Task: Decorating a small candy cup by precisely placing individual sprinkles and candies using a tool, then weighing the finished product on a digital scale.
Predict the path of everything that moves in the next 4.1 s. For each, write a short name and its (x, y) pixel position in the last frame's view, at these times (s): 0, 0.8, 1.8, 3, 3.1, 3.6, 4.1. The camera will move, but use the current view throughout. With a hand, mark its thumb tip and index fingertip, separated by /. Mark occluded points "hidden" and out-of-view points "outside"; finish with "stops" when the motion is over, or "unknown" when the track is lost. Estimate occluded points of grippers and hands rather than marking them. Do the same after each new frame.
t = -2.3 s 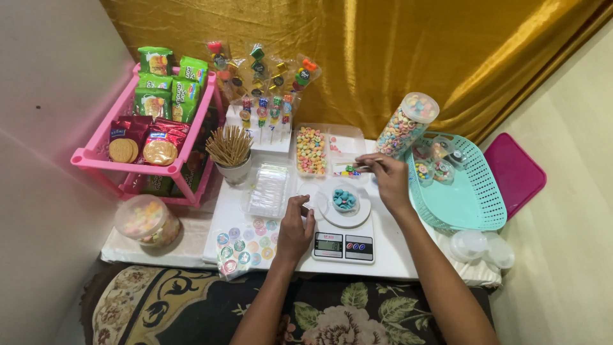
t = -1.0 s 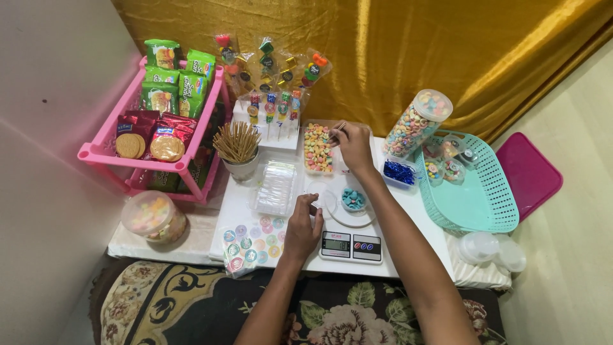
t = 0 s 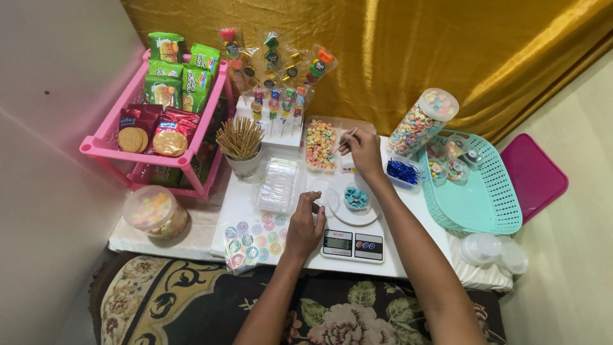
thin wooden pick tool: (349, 138) (354, 133) (346, 127) (353, 156) stops
right hand: (346, 135)/(340, 141) (353, 130)/(346, 136) (347, 125)/(338, 128) (353, 154)/(346, 157) stops

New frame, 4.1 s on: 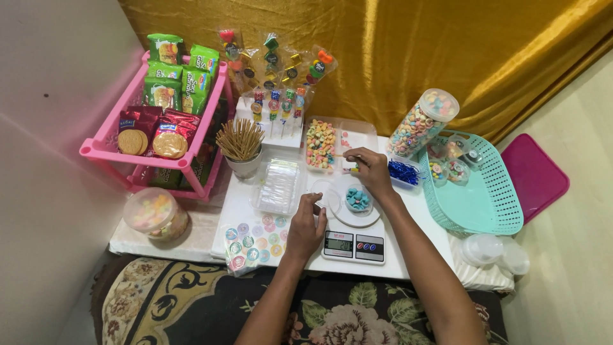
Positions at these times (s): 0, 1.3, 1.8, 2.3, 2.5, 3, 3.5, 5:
thin wooden pick tool: (351, 156) (342, 157) (363, 159) (385, 192) (384, 188) (350, 146) (337, 139) (371, 156)
right hand: (351, 155)/(344, 159) (342, 157)/(336, 160) (374, 154)/(364, 157) (395, 190)/(383, 192) (399, 184)/(384, 186) (352, 144)/(343, 146) (335, 139)/(329, 141) (377, 151)/(367, 153)

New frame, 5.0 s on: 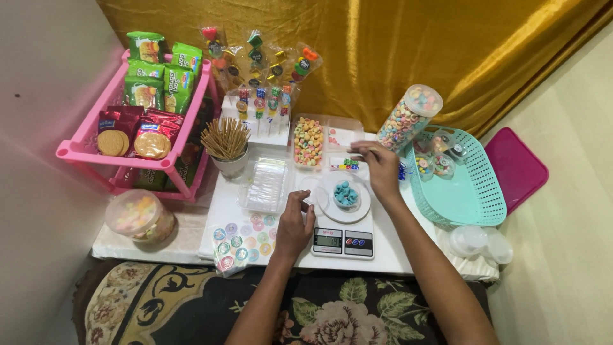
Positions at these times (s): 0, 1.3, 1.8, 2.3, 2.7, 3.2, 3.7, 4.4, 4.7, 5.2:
thin wooden pick tool: (356, 150) (337, 128) (348, 130) (352, 133) (328, 130) (342, 129) (379, 198) (380, 204) (383, 203) (376, 207)
right hand: (362, 145)/(353, 148) (338, 122)/(333, 126) (356, 126)/(351, 128) (367, 130)/(361, 129) (327, 131)/(320, 132) (357, 128)/(348, 128) (396, 199)/(387, 199) (393, 203)/(382, 204) (400, 203)/(387, 203) (393, 204)/(379, 206)

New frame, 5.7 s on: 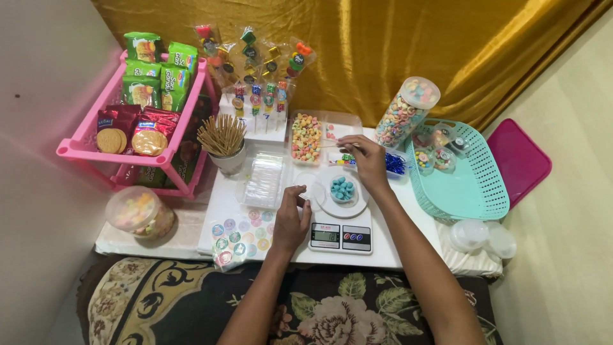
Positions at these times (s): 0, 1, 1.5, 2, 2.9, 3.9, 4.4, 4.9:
thin wooden pick tool: (340, 142) (330, 138) (377, 184) (387, 181) (328, 142) (378, 187) (337, 149) (325, 134)
right hand: (346, 143)/(339, 144) (337, 134)/(326, 136) (397, 183)/(384, 185) (411, 182)/(394, 183) (331, 141)/(322, 143) (391, 183)/(379, 185) (342, 147)/(334, 147) (324, 136)/(318, 135)

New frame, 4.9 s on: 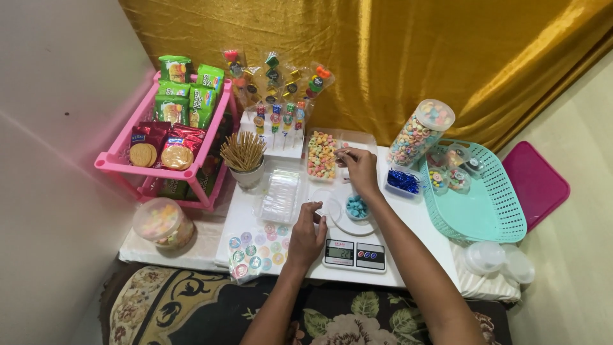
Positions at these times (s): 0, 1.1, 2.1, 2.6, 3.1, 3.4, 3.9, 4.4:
thin wooden pick tool: (342, 153) (339, 153) (336, 156) (338, 157) (355, 162) (392, 203) (391, 208) (354, 154)
right hand: (341, 155)/(335, 154) (335, 156)/(333, 155) (335, 158)/(333, 158) (335, 160)/(332, 159) (358, 162)/(353, 161) (398, 203)/(394, 201) (400, 208)/(392, 206) (349, 155)/(343, 151)

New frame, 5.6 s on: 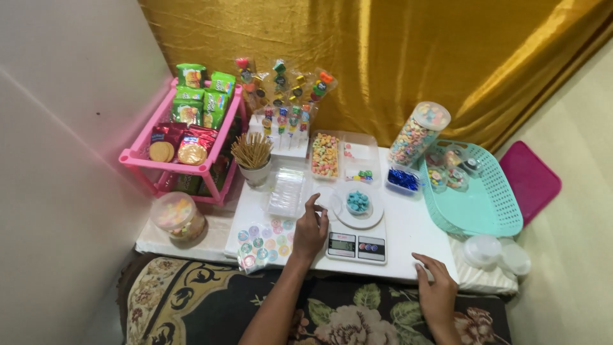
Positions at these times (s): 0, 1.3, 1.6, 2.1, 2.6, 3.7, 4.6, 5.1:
small clear round lid: (334, 204) (334, 204) (334, 204) (334, 204) (334, 204) (337, 199) (354, 205) (353, 210)
left hand: (324, 214)/(316, 194) (314, 247)/(325, 236) (319, 250)/(329, 240) (338, 237)/(330, 217) (348, 226)/(332, 204) (349, 210)/(338, 186) (350, 226)/(350, 195) (344, 225)/(351, 200)
right hand: (418, 268)/(415, 255) (397, 251)/(398, 230) (391, 251)/(396, 229) (396, 244)/(398, 228) (391, 235)/(395, 225) (361, 216)/(380, 188) (356, 225)/(367, 194) (360, 230)/(365, 194)

